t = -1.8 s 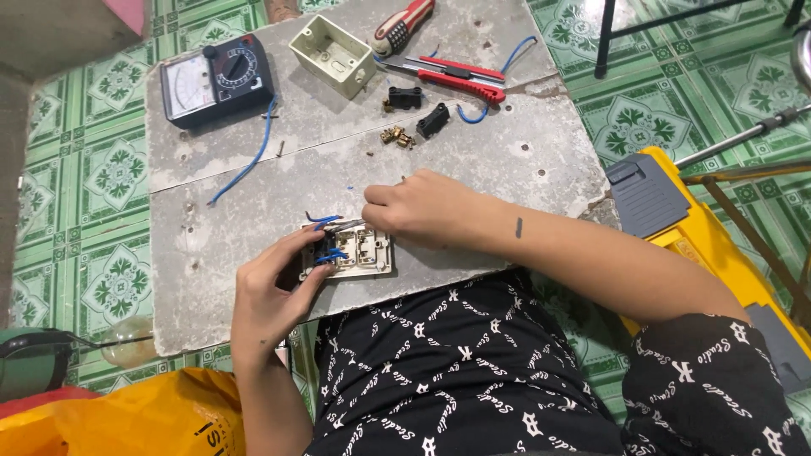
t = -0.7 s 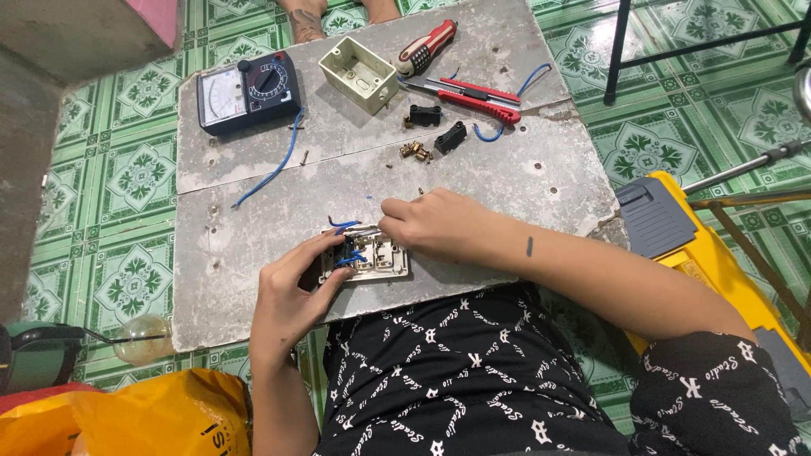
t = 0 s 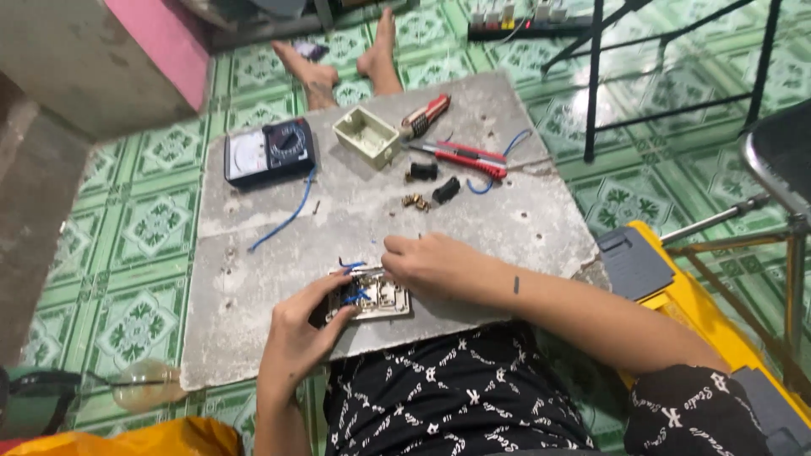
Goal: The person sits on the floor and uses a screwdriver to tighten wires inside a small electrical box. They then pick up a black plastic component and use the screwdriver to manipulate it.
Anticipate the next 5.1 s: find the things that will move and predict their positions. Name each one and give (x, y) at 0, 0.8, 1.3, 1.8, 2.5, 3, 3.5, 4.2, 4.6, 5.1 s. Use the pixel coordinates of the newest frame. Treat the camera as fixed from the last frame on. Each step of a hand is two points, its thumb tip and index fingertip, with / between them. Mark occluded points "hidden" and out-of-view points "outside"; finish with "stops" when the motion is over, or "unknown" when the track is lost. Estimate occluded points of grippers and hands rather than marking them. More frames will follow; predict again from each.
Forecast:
right hand: (394, 276)/(403, 280) (387, 272)/(403, 267) (390, 275)/(396, 266) (390, 276)/(395, 268) (383, 271)/(393, 266) (386, 275)/(390, 265) (392, 278)/(394, 270) (389, 277)/(389, 272) (388, 280)/(389, 271) (382, 280)/(395, 286)

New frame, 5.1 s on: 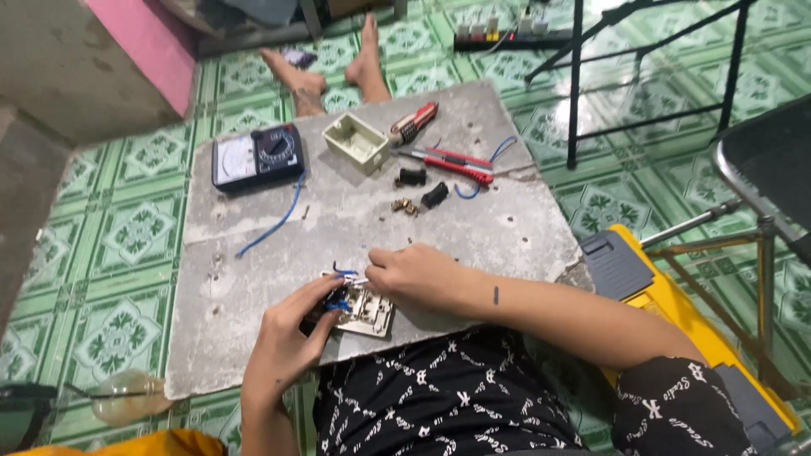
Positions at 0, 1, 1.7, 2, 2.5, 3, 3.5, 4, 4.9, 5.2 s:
metal screwdriver shaft: (397, 277) (408, 263) (404, 258) (405, 255) (406, 256) (406, 257) (407, 258) (407, 258) (409, 263) (410, 265)
right hand: (372, 284)/(385, 290) (367, 273)/(383, 269) (364, 274)/(378, 268) (380, 264)/(386, 269) (364, 275)/(379, 272) (369, 274)/(386, 271) (369, 273)/(382, 271) (373, 269)/(384, 271) (367, 283)/(382, 274) (368, 284)/(386, 277)

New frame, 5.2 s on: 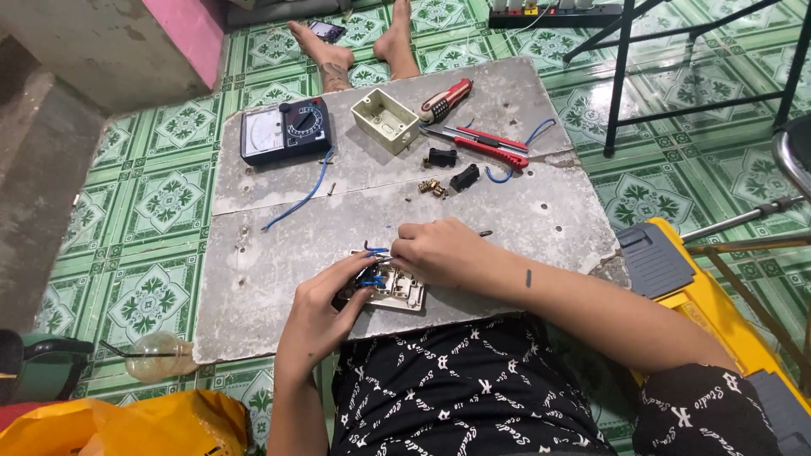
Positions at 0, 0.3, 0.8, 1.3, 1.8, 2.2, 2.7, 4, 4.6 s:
right hand: (392, 264)/(411, 257) (397, 266)/(403, 257) (403, 261)/(403, 256) stops

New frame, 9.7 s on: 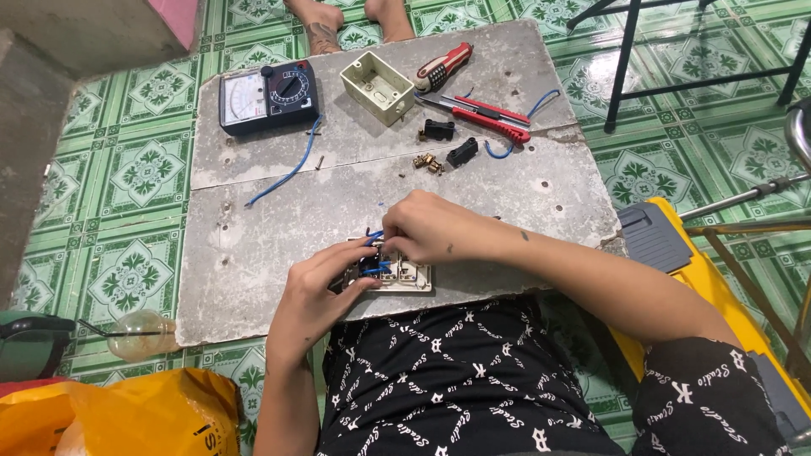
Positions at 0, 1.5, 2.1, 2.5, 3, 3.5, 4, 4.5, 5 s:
white socket plate with blue wires: (388, 267) (388, 266) (387, 268) (382, 269) (370, 257) (345, 230) (331, 174) (325, 160) (325, 160)
metal screwdriver shaft: (438, 233) (438, 233) (441, 237) (434, 234) (440, 210) (450, 189) stops
black plastic component: (463, 152) (463, 152) (463, 152) (463, 152) (463, 152) (463, 152) (454, 148) (448, 145) (426, 134)
left hand: (377, 280)/(378, 251) (376, 280)/(377, 248) (374, 279)/(376, 247) (375, 281)/(375, 247) (366, 269)/(362, 237) (348, 246)/(335, 221) (330, 199)/(321, 180) (376, 143)/(372, 94) (398, 180)/(383, 195)
right hand: (385, 247)/(395, 249) (384, 249)/(389, 254) (394, 249)/(394, 247) (394, 247)/(399, 245) (407, 217)/(409, 212) (410, 198)/(415, 198) (429, 200)/(419, 192) (454, 155)/(440, 155) (415, 150)/(407, 130)

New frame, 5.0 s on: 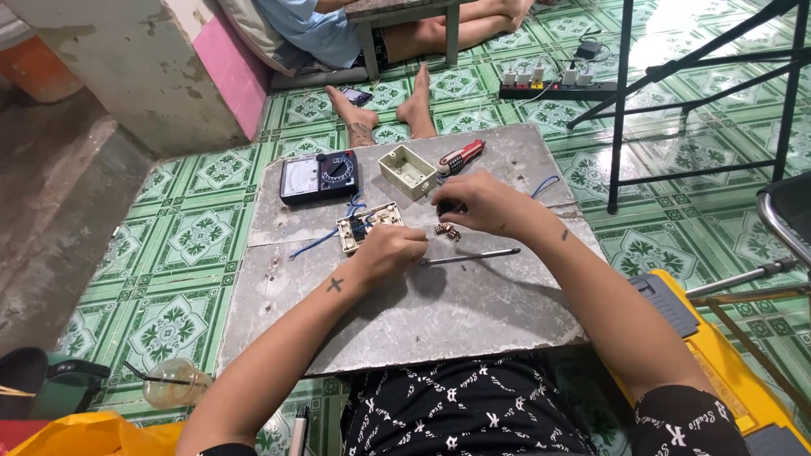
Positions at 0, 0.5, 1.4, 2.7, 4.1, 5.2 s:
black plastic component: (450, 206) (419, 223) (416, 236) (404, 232) (413, 215) (416, 231)
left hand: (425, 244)/(411, 257) (413, 238)/(418, 210) (427, 241)/(436, 222) (427, 237)/(431, 224) (419, 227)/(417, 202) (424, 236)/(427, 224)
right hand: (440, 220)/(434, 204) (422, 228)/(419, 213) (437, 235)/(442, 231) (429, 208)/(417, 200) (420, 219)/(420, 208) (444, 228)/(440, 227)

